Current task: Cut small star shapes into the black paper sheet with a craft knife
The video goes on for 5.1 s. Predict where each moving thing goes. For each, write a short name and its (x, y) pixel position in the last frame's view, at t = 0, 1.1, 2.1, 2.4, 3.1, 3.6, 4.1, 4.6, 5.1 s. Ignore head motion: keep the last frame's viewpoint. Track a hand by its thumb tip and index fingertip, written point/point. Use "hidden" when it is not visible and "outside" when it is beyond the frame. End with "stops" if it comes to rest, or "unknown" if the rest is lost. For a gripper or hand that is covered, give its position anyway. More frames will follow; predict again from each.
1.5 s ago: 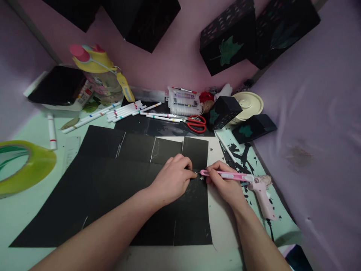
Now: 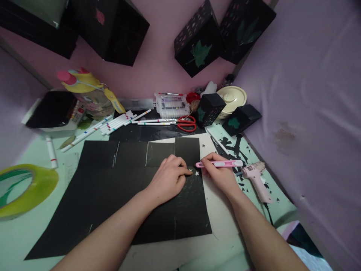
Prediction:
pink pen-style craft knife: (219, 164) (225, 167) (202, 169) (214, 178) (209, 179) (205, 180) (202, 189) (205, 188) (208, 187)
left hand: (181, 174)/(194, 175) (188, 209)/(191, 189) (190, 209)/(189, 186) stops
right hand: (202, 159)/(203, 166) (208, 162)/(206, 160) (192, 168)/(190, 168) (196, 167)/(196, 164) (189, 171)/(191, 175) (186, 173)/(189, 176) (185, 175)/(187, 179) (187, 176)/(189, 181) (189, 175)/(191, 179)

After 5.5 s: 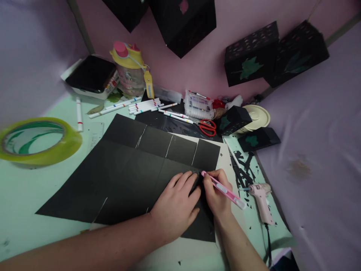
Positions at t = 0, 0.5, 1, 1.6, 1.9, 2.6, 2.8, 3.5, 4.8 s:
pink pen-style craft knife: (223, 190) (222, 190) (222, 193) (221, 192) (221, 192) (222, 192) (223, 192) (234, 180) (228, 183)
right hand: (206, 175)/(208, 179) (205, 175)/(206, 179) (205, 178)/(207, 182) (204, 175)/(206, 180) (204, 175)/(206, 181) (205, 175)/(207, 181) (205, 176)/(207, 182) (213, 170)/(213, 170) (210, 175)/(208, 175)

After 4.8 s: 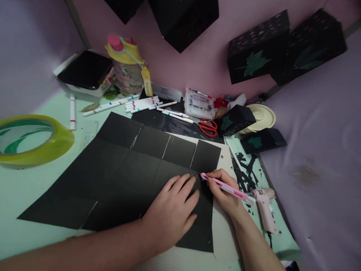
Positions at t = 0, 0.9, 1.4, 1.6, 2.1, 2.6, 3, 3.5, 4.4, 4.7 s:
pink pen-style craft knife: (228, 189) (225, 199) (227, 201) (226, 201) (224, 199) (223, 200) (224, 202) (224, 201) (240, 185) (232, 188)
right hand: (209, 179)/(207, 179) (206, 184)/(204, 185) (207, 184)/(207, 189) (207, 184)/(207, 189) (205, 184)/(202, 184) (205, 184)/(202, 185) (206, 184)/(203, 188) (206, 184)/(203, 186) (220, 174)/(217, 171) (210, 179)/(214, 182)

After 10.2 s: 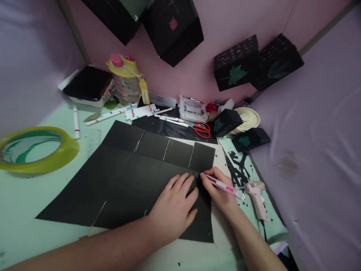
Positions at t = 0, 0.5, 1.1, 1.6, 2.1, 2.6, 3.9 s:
pink pen-style craft knife: (223, 186) (221, 191) (222, 195) (218, 196) (220, 195) (222, 194) (222, 191)

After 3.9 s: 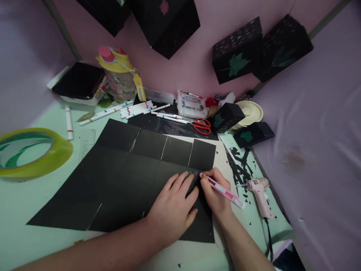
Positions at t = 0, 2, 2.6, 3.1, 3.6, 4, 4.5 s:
pink pen-style craft knife: (222, 190) (225, 187) (226, 187) (229, 187) (230, 181) (225, 181) (224, 183)
right hand: (203, 175)/(204, 181) (206, 173)/(206, 177) (207, 173)/(206, 177) (208, 173)/(208, 176) (210, 172)/(206, 172) (206, 172)/(203, 174) (205, 174)/(202, 174)

